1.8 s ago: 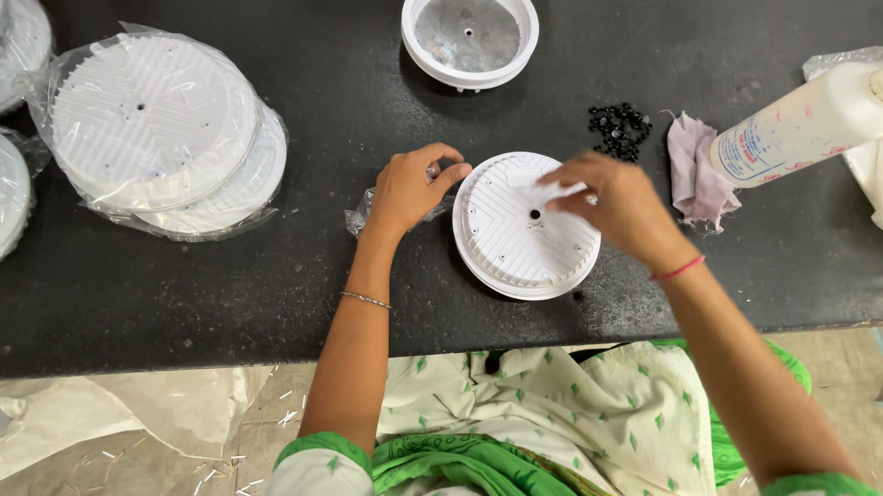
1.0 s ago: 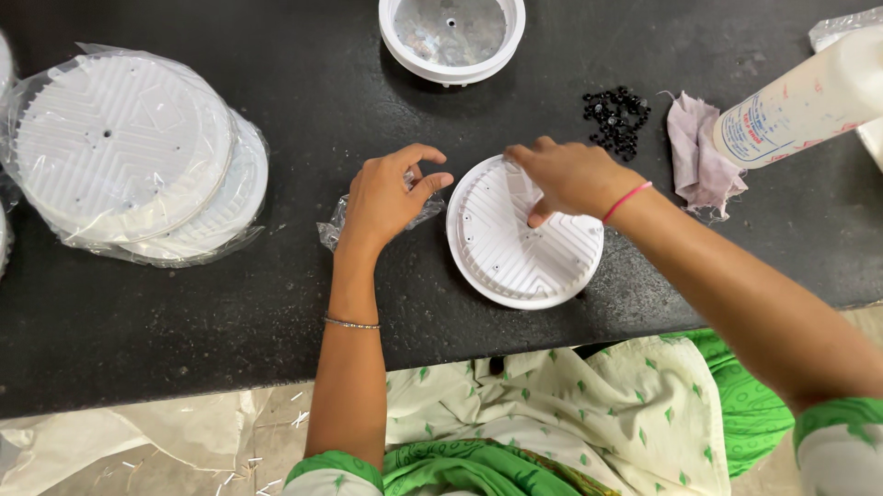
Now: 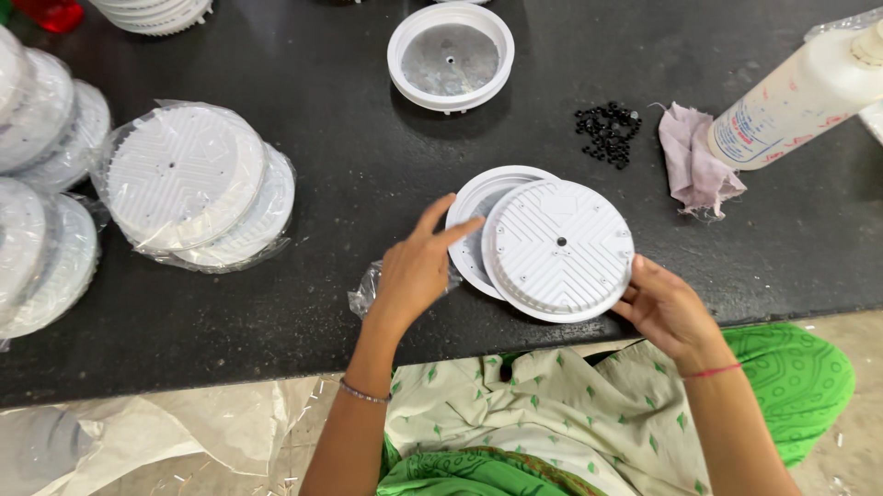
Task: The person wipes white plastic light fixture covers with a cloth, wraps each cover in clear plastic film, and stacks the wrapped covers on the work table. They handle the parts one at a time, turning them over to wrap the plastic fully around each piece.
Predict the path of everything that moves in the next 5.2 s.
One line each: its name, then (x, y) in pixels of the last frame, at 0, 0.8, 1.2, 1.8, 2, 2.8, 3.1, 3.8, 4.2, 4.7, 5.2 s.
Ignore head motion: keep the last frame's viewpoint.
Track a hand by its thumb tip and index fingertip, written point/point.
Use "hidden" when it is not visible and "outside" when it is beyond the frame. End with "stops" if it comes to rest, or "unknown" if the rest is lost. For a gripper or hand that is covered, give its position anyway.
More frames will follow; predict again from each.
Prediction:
white round plastic cover: (559, 249) (490, 150) (472, 140) (438, 106) (439, 102) (448, 95) (452, 99) (408, 204) (465, 249) (484, 265) (476, 265)
white round plastic cover: (480, 220) (480, 220) (480, 220) (480, 220) (480, 220) (480, 220) (480, 220) (530, 231) (623, 57) (635, 37) (635, 37)
pink cloth: (695, 163) (695, 163) (695, 163) (695, 163) (695, 163) (695, 163) (695, 163) (695, 163) (695, 163) (693, 138) (776, 157)
crumpled clear plastic film: (367, 291) (414, 229) (410, 222) (404, 210) (406, 208) (416, 204) (416, 205) (330, 238) (385, 257) (405, 273) (397, 267)
left hand: (436, 254)/(473, 224) (398, 151)/(433, 162) (397, 151)/(409, 133) (369, 139)/(389, 137) (372, 139)/(391, 133) (383, 137)/(397, 118) (382, 136)/(398, 123) (340, 162)/(362, 169) (422, 187)/(435, 192) (452, 200)/(465, 205) (442, 192)/(457, 199)
right hand: (636, 261)/(611, 257) (537, 226)/(509, 212) (526, 219)/(527, 193) (523, 235)/(520, 224) (523, 236)/(521, 223) (522, 186)/(523, 170) (529, 137)/(536, 118) (590, 217)/(598, 221) (667, 75)/(664, 87) (688, 124)/(695, 114) (805, 158)/(788, 179)

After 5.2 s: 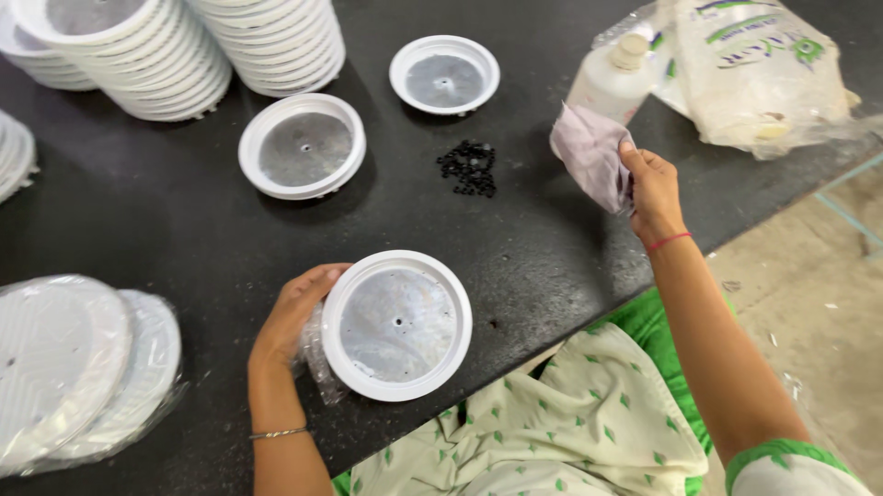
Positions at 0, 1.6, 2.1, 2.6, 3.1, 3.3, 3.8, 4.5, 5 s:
white round plastic cover: (396, 325) (405, 325) (406, 324) (414, 318) stops
pink cloth: (593, 154) hidden hidden hidden (454, 217) (374, 241) (438, 263) (444, 269) (457, 290)
white plastic bottle: (611, 83) hidden (699, 131) (591, 124) stops
crumpled clear plastic film: (317, 358) (325, 364) (327, 359) (336, 354) (341, 359) (346, 366) (326, 366) (306, 368) (305, 368)
left hand: (338, 270)/(356, 270) (346, 272)/(362, 269) (348, 274)/(363, 268) (355, 271)/(365, 263) (369, 285)/(366, 274) (381, 291)/(371, 275) (384, 280)/(372, 275) stops

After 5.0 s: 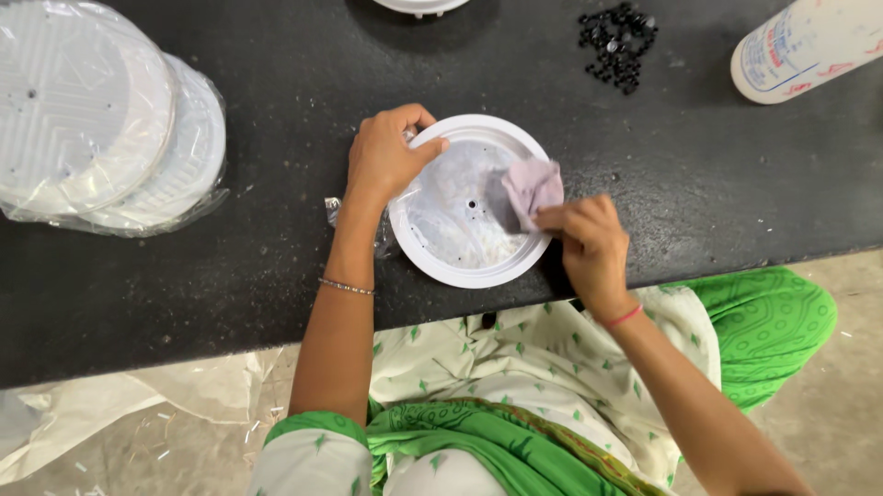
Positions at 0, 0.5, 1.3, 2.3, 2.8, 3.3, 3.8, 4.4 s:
white round plastic cover: (473, 201) (477, 197) (475, 194) (490, 153) (486, 157) (489, 158) (493, 156) (502, 136)
pink cloth: (533, 190) (536, 165) (770, 51) (728, 106) stops
crumpled clear plastic film: (338, 214) (346, 211) (377, 195) (396, 213) (407, 214) stops
small black grommet: hidden hidden hidden hidden hidden hidden (512, 131) (533, 125)
left hand: (445, 146)/(431, 136) (447, 142)/(436, 132) (396, 99)/(414, 104) (407, 106)/(432, 123) (425, 109)/(439, 117) (429, 110)/(442, 119) (439, 110)/(447, 114) (446, 112)/(456, 111)
right hand: (570, 222)/(542, 214) (569, 203)/(545, 193) (757, 115)/(747, 101) (579, 110)/(556, 113) (589, 71)/(590, 60) (587, 88)/(594, 70) (523, 140)/(519, 119) (600, 122)/(603, 110)

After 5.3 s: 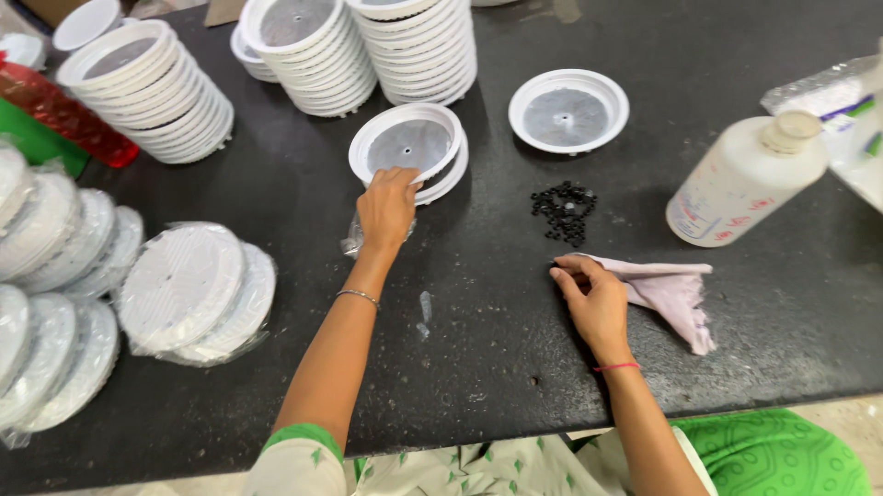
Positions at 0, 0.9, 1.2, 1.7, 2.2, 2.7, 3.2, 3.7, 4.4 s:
white round plastic cover: (568, 112) (568, 112) (567, 109) (584, 127) (481, 305) (479, 304) (484, 307) stops
pink cloth: (665, 292) (617, 267) (619, 264) (618, 261) (598, 259) (527, 269) (517, 283) stops
crumpled clear plastic film: (355, 241) (386, 225) (482, 179) (445, 221) (436, 376) (436, 383) (449, 381) stops
small black grommet: (553, 266) (625, 266) hidden hidden hidden hidden (518, 287) (486, 300) (487, 299)
left hand: (419, 182)/(418, 173) (461, 171)/(471, 151) (547, 150)/(559, 139) (542, 168)/(537, 153) (425, 300)/(436, 297) (425, 308)/(431, 295) (432, 305)/(440, 295) stops
right hand: (556, 271)/(560, 260) (625, 274)/(631, 259) (624, 268)/(632, 256) (634, 261)/(642, 249) (633, 252)/(643, 246) (559, 261)/(565, 253) (527, 297)/(524, 280) (493, 308)/(487, 294) (492, 293)/(482, 248)

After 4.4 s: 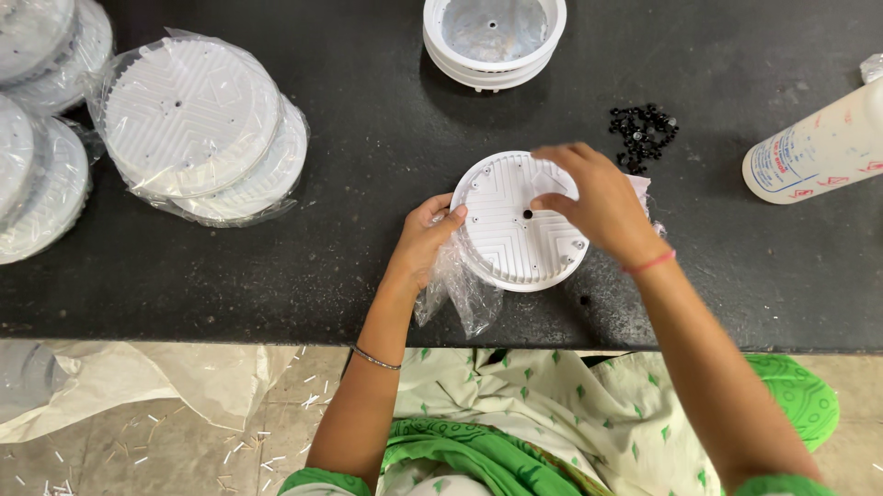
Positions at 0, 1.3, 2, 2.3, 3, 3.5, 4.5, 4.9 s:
white round plastic cover: (521, 220) (502, 112) outside (480, 6) (487, 3) stops
crumpled clear plastic film: (461, 292) (445, 229) (379, 101) (380, 110) (265, 234) (233, 214) (394, 223) (436, 262)
small black grommet: (527, 214) (517, 121) hidden hidden hidden hidden hidden hidden
white round plastic cover: (190, 114) (190, 114) (190, 114) (190, 114) (190, 114) (185, 103) (483, 219) (514, 191)
clear plastic wrapper: (188, 114) (188, 114) (188, 114) (188, 114) (188, 114) (185, 103) (483, 216) (522, 191)
left hand: (464, 209)/(466, 200) (456, 135)/(453, 126) (450, 55)/(469, 42) (455, 65)/(470, 52) (284, 123)/(234, 103) (148, 111)/(132, 138) (466, 145)/(439, 126) (516, 191)/(513, 118)
right hand: (534, 208)/(535, 157) (578, 227)/(579, 211) (563, 235)/(568, 213) (562, 234)/(566, 212) (568, 232)/(570, 210) (573, 229)/(576, 212) (457, 285)/(484, 209) (529, 207)/(535, 141)

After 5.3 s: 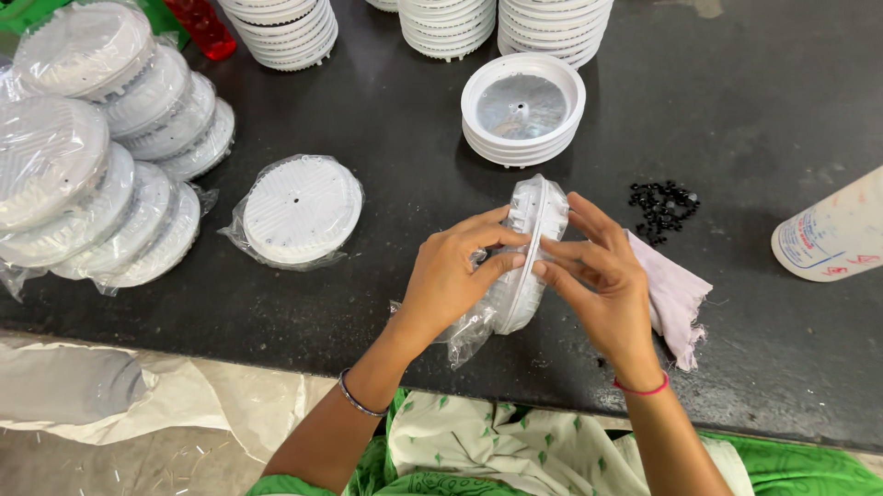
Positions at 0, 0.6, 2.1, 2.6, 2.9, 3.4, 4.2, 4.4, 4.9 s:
pink cloth: (672, 296) (672, 296) (672, 296) (672, 296) (672, 296) (672, 296) (672, 296) (672, 296) (646, 284)
crumpled clear plastic film: (462, 335) (463, 310) (449, 330) (449, 330) (449, 330) (449, 330) (449, 330) (352, 323) (384, 274)
white round plastic cover: (513, 254) (515, 247) (500, 270) (515, 284) (526, 292) (534, 292) (560, 280) (540, 275) (510, 288)
white round plastic cover: (541, 259) (549, 252) hidden hidden hidden hidden hidden hidden (581, 257)
clear plastic wrapper: (526, 254) (529, 247) (504, 267) (558, 285) (576, 296) (559, 295) (427, 286) (431, 288) (442, 234)
left hand: (523, 260)/(525, 237) (475, 238)/(471, 232) (507, 231)/(499, 228) (537, 251)/(530, 246) (517, 243)/(506, 234) (474, 242)/(474, 250) (440, 285)/(411, 242) (429, 272)/(419, 257) (434, 220)/(435, 205)
right hand: (539, 270)/(541, 244) (587, 259)/(585, 260) (530, 283)/(533, 253) (607, 301)/(613, 251) (607, 289)/(606, 289) (606, 273)/(605, 281) (641, 287)/(632, 291) (615, 279)/(606, 286) (641, 269)/(635, 279)

